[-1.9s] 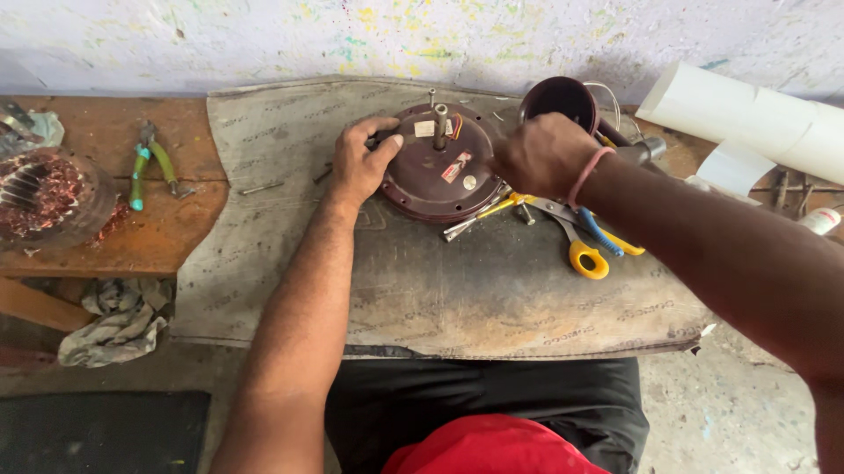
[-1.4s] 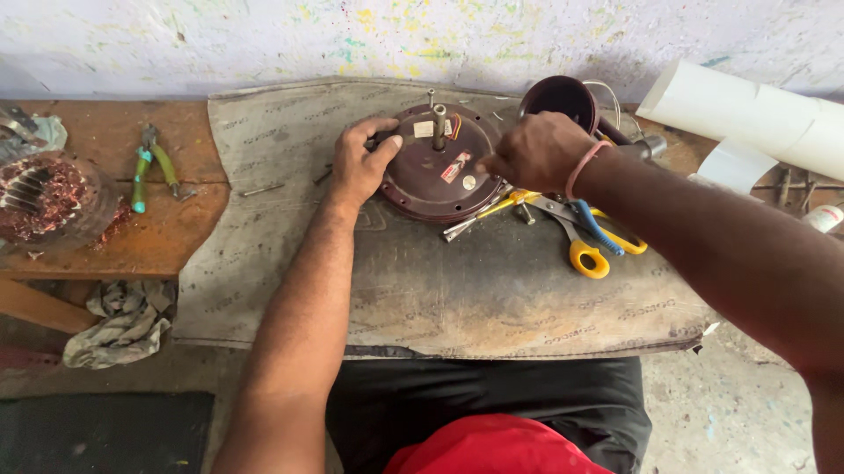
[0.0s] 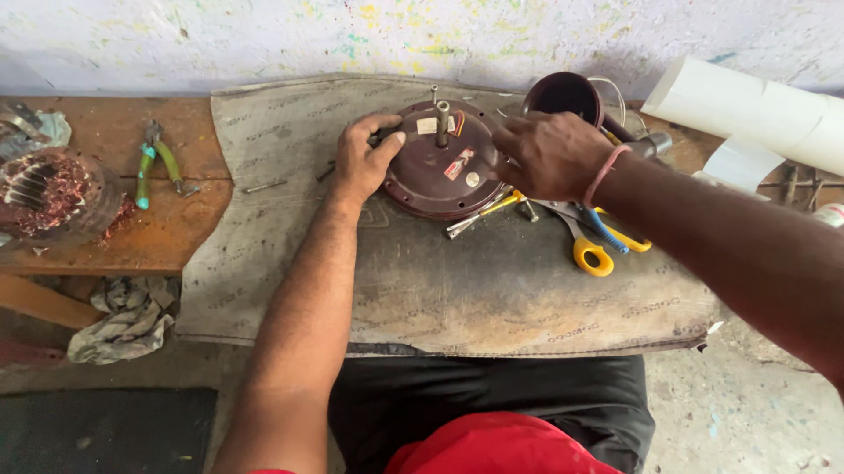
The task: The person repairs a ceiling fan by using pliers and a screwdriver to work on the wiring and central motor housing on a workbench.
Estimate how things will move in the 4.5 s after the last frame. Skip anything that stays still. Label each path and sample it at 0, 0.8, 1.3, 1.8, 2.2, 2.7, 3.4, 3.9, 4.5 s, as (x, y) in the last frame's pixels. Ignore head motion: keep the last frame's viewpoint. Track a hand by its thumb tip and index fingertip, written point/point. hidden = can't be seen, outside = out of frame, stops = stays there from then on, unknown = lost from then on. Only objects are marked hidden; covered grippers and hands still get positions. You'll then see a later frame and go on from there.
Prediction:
yellow screwdriver: (498, 207) (498, 207) (498, 207) (498, 207) (498, 207) (498, 207) (498, 207) (521, 222) (606, 179)
left hand: (399, 137)/(396, 119) (398, 136)/(394, 119) (401, 136)/(397, 118) (399, 135)/(394, 116) (398, 135)/(395, 117) (405, 140)/(396, 117) (468, 196)/(468, 174) (498, 244)/(502, 218) (458, 169)/(404, 126)
right hand: (486, 163)/(505, 153) (482, 166)/(510, 154) (491, 169)/(492, 144) (501, 167)/(499, 148) (493, 157)/(511, 157) (499, 166)/(498, 151) (558, 206)/(548, 186) (552, 216)/(547, 195) (613, 206)/(602, 186)

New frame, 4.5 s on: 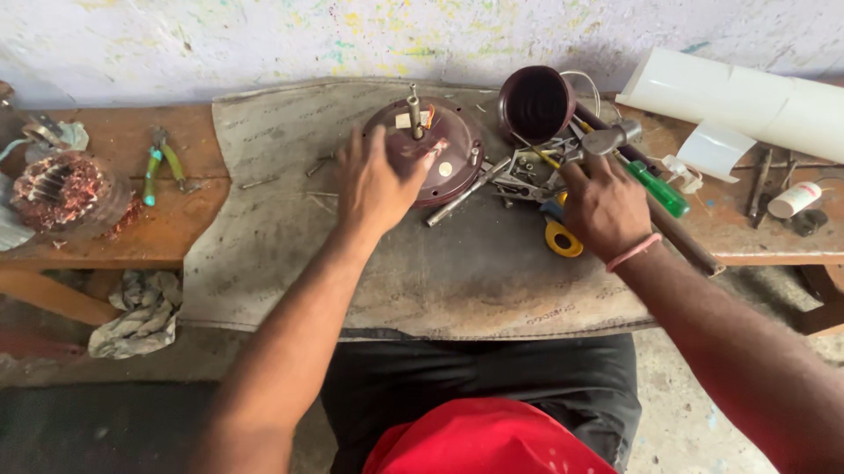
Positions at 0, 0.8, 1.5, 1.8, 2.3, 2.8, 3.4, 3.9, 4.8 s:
maroon ceiling fan motor housing: (422, 151) (400, 164) (433, 123) (438, 115) (444, 121) stops
blue-handled long-nose pliers: (554, 201) (554, 201) (554, 201) (554, 201) (548, 217) (536, 203) (560, 150) (502, 124) (486, 124)
yellow screwdriver: (547, 159) (555, 176) stops
left hand: (429, 160)/(379, 122) (424, 134)/(418, 138) (469, 32)/(441, 18) (456, 36)/(446, 40) (470, 31)/(462, 43) (462, 31)/(450, 44) (484, 43)/(471, 45) (465, 97)/(461, 96) (467, 99)/(460, 96)
right hand: (574, 192)/(564, 174) (520, 225)/(524, 215) (431, 164)/(468, 153) (464, 216)/(490, 169) (578, 233)/(563, 209) (543, 214)/(555, 202) (554, 169)/(533, 179) (498, 169)/(484, 147) (478, 170)/(472, 160)

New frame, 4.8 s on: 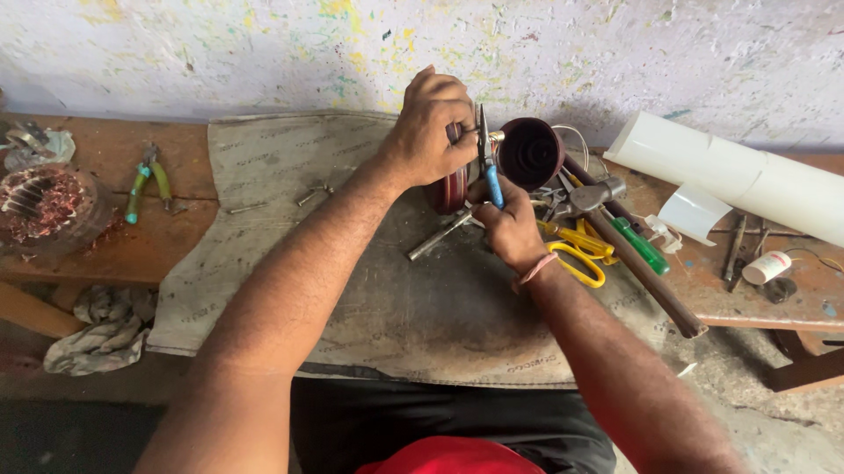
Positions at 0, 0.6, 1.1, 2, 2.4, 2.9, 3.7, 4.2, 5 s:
blue-handled long-nose pliers: (488, 165) (472, 165) (463, 170) (461, 167) (473, 164) (468, 166) (482, 158) (476, 162) (483, 166)
left hand: (469, 139)/(463, 135) (473, 142)/(462, 134) (471, 143)/(461, 138) (471, 141)/(462, 134) (478, 142)/(463, 137) (473, 151)/(466, 100) (464, 152)/(455, 73) (464, 148)/(453, 61) (469, 162)/(466, 71)
right hand: (476, 207)/(470, 197) (481, 222)/(477, 211) (478, 220)/(473, 207) (478, 222)/(468, 211) (489, 218)/(476, 189) (484, 216)/(478, 204) (522, 212)/(517, 218) (493, 232)/(483, 207) (498, 228)/(489, 212)

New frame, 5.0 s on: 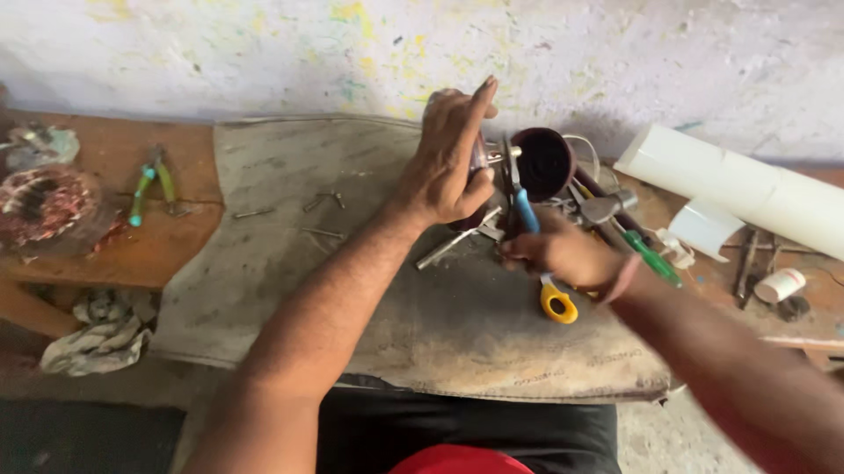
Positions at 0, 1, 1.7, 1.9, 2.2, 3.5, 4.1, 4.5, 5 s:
left hand: (484, 176)/(486, 86) (494, 174)/(492, 89) (487, 180)/(494, 153) (485, 178)/(491, 155) stops
right hand: (512, 242)/(502, 225) (535, 239)/(535, 251) (496, 226)/(488, 189) (499, 238)/(490, 192) (499, 239)/(493, 186) (502, 229)/(492, 204) (507, 235)/(490, 206) (498, 213)/(508, 187) (498, 220)/(493, 195)

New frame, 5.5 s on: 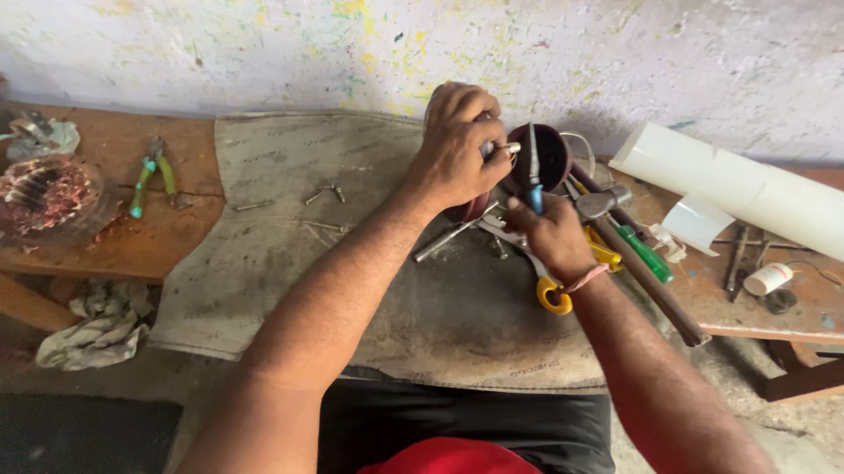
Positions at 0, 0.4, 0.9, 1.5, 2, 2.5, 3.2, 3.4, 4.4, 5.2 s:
maroon ceiling fan motor housing: (470, 163) (470, 160) (471, 161) (466, 159) (467, 160) (464, 153) (471, 143) stops
blue-handled long-nose pliers: (535, 183) (513, 180) (508, 175) (517, 181) (510, 182) (524, 179) (516, 186) (530, 179) (514, 187) (513, 189)
left hand: (503, 151)/(495, 147) (496, 149)/(489, 147) (491, 148)/(484, 145) (498, 150)/(492, 141) (494, 153)/(490, 143) (494, 158)/(499, 90) (499, 159)/(493, 93) stops
right hand: (512, 203)/(509, 213) (502, 226)/(485, 202) (493, 205)/(506, 171) (506, 222)/(500, 213) (495, 219)/(488, 198) (528, 216)/(518, 222) (508, 229)/(497, 210) (539, 221)/(531, 222) (501, 225)/(492, 187) (500, 223)/(489, 193)

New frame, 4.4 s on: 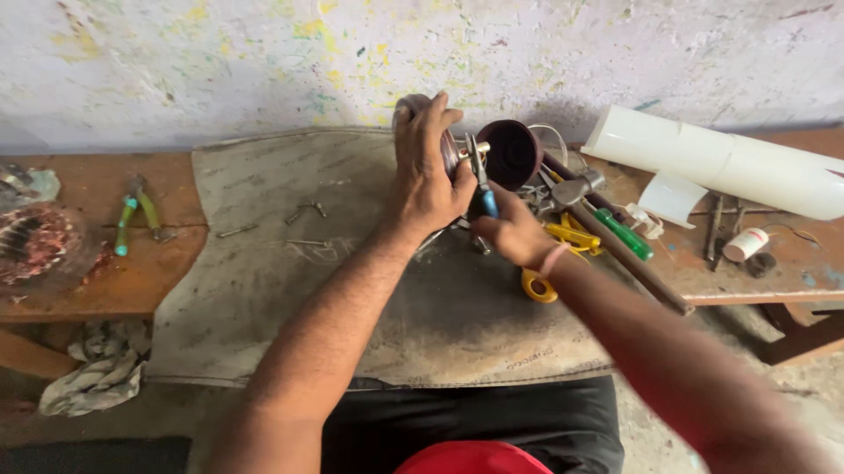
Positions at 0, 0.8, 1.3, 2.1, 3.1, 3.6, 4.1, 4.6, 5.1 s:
left hand: (463, 165)/(441, 99) (466, 164)/(442, 100) (466, 164)/(441, 103) (459, 165)/(456, 159) (461, 169)/(423, 99) stops
right hand: (474, 226)/(462, 190) (474, 225)/(460, 195) (498, 225)/(492, 229) (469, 223)/(463, 194) (475, 231)/(469, 218) (472, 225)/(461, 190) (488, 238)/(484, 233) (483, 240)/(480, 241) (478, 231)/(459, 198)

